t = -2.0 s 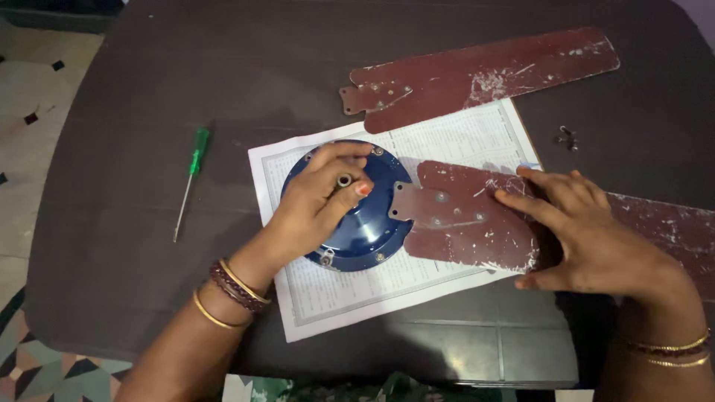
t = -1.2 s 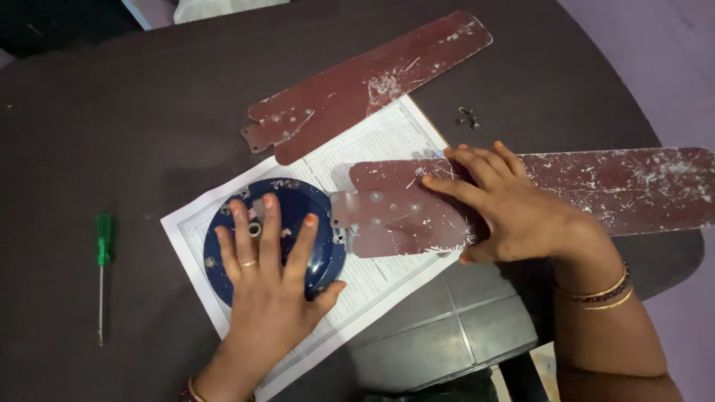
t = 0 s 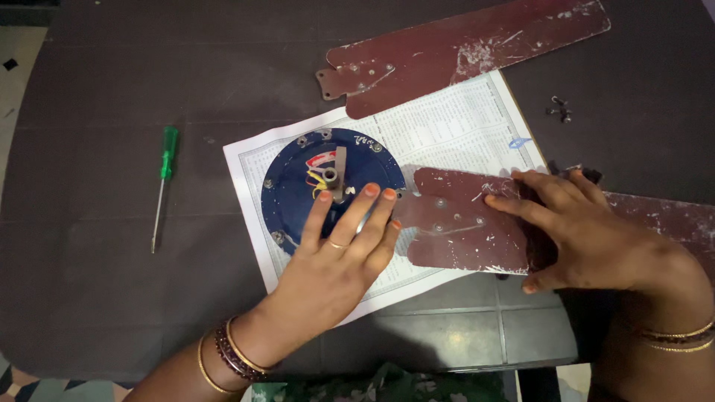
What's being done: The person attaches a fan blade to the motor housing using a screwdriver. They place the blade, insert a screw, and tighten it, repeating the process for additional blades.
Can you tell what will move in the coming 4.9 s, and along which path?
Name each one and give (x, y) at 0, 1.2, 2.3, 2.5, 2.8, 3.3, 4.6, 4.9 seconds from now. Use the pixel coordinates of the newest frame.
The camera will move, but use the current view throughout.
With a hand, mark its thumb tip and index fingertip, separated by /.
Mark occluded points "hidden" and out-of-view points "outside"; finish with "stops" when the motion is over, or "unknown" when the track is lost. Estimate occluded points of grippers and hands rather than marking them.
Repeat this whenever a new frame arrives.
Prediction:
right hand: (530, 289)/(488, 196) (487, 270)/(473, 200) (426, 280)/(404, 216) (428, 280)/(406, 216) (425, 275)/(405, 216) (479, 217)/(474, 161) (557, 90)/(564, 81) (577, 102)/(577, 89)

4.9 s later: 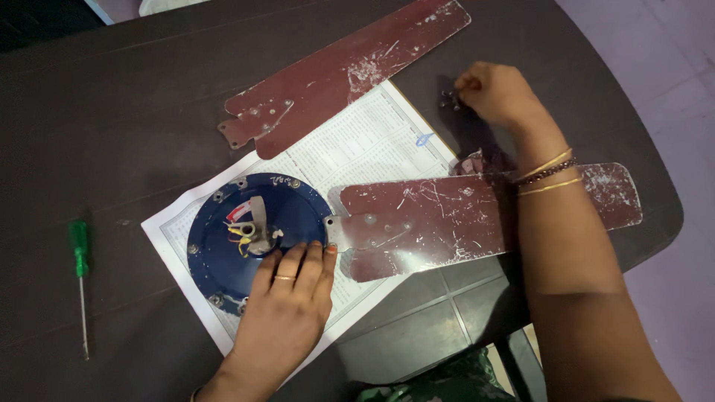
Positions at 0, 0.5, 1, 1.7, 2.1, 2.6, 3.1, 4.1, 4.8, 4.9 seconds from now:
green-handled screwdriver: (82, 283) (82, 283) (82, 283) (82, 283) (82, 283) (82, 283) (82, 283) (82, 283) (82, 267) (88, 270)
small metal screw: hidden hidden (352, 217) (338, 243) (337, 244) (340, 243) (338, 242) stops
left hand: (323, 292)/(326, 246) (321, 288)/(325, 244) (319, 287)/(319, 249) (315, 297)/(315, 259) (317, 297)/(316, 259) (316, 295)/(315, 258) (316, 295)/(313, 261) (311, 296)/(308, 262) (92, 255)/(82, 260) (84, 260)/(82, 264)
right hand: (466, 97)/(463, 85) (464, 106)/(457, 89) (354, 226)/(336, 213) (348, 259)/(325, 236) (348, 254)/(323, 233) (357, 248)/(329, 233) (354, 257)/(326, 237) (345, 251)/(330, 236) (350, 243)/(333, 223) (356, 233)/(341, 209)

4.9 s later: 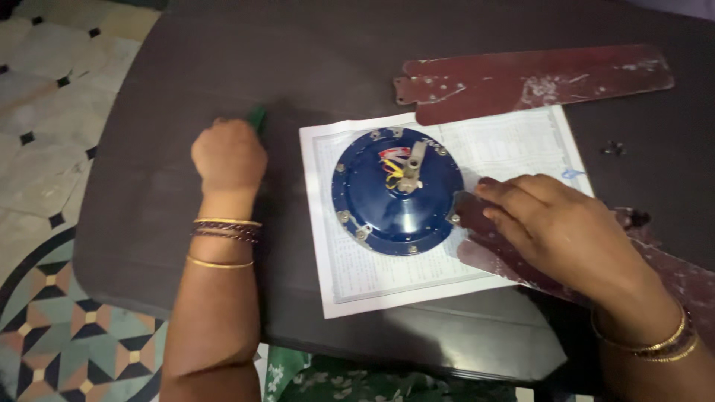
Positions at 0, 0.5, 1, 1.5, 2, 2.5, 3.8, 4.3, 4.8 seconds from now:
green-handled screwdriver: (246, 143) (409, 189) (490, 222) (539, 198) stops
left hand: (245, 135)/(241, 136) (402, 197)/(414, 166) (452, 246)/(452, 210) (447, 248)/(462, 222) stops
right hand: (492, 220)/(488, 192) (514, 211)/(535, 142) (514, 229)/(523, 174) (536, 209)/(585, 154) (531, 218)/(575, 158) (533, 211)/(581, 155) (509, 212)/(563, 148) (516, 202)/(568, 146) (512, 206)/(566, 148)

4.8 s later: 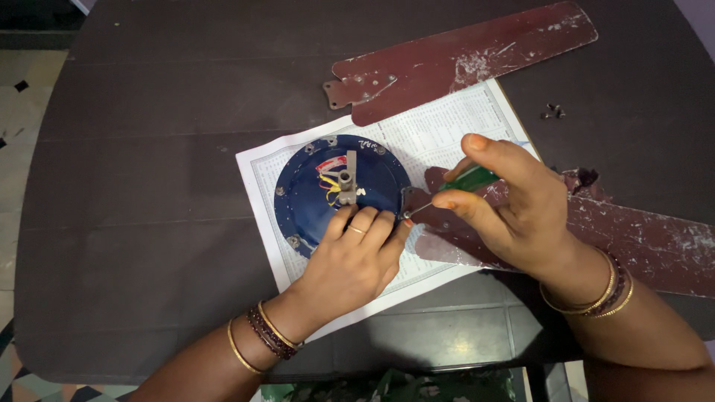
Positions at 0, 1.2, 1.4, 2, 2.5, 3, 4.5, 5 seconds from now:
green-handled screwdriver: (449, 192) (446, 193) (446, 190) (441, 185) (442, 187) (413, 191) (424, 184) (423, 190)
left hand: (396, 255)/(404, 221) (397, 252)/(409, 218) (397, 253)/(407, 217) (396, 253)/(407, 217) (385, 246)/(396, 224) (411, 212)/(397, 209) (400, 213)/(405, 205) (405, 213)/(405, 202)
right hand: (441, 202)/(469, 139) (437, 208)/(462, 144) (437, 204)/(463, 137) (449, 190)/(469, 135) (442, 198)/(478, 145) (401, 208)/(408, 148) (410, 206)/(420, 164) (395, 214)/(416, 156)

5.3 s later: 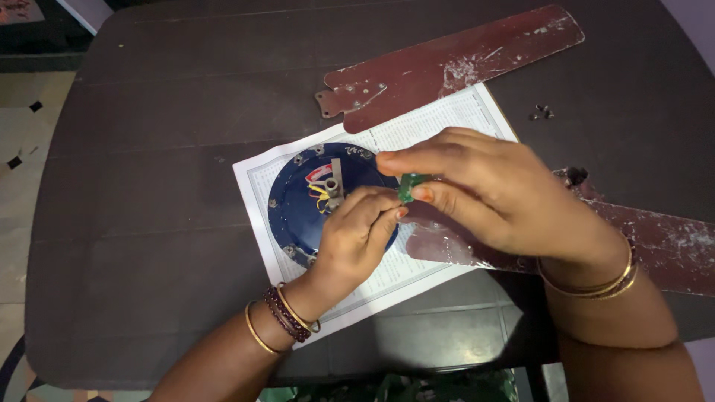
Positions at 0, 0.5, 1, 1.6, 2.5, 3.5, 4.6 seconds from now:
green-handled screwdriver: (407, 192) (416, 182) (408, 188) (417, 180) (413, 186) (410, 187) (406, 200)
right hand: (417, 196)/(391, 163) (409, 202)/(414, 147) (427, 188)/(402, 155) (402, 199)/(418, 143) (397, 215)/(401, 155) (407, 211)/(401, 160) (416, 210)/(388, 180)

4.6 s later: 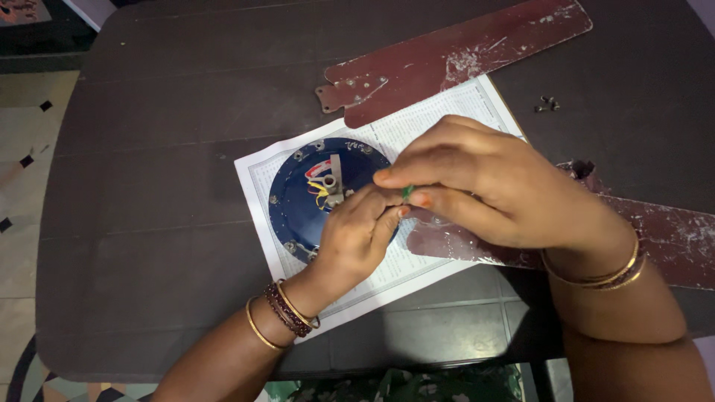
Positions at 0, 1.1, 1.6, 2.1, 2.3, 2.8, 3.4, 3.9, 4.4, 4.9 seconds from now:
green-handled screwdriver: (407, 194) (405, 188) (410, 185) (411, 195) (411, 198) (412, 193) (412, 202) (416, 178) stops
right hand: (416, 204)/(386, 174) (409, 205)/(385, 157) (420, 204)/(416, 165) (400, 217)/(384, 181) (433, 207)/(397, 176) (411, 216)/(418, 177) (435, 209)/(398, 186) (413, 199)/(415, 158) (390, 203)/(434, 167) (418, 188)/(404, 154)

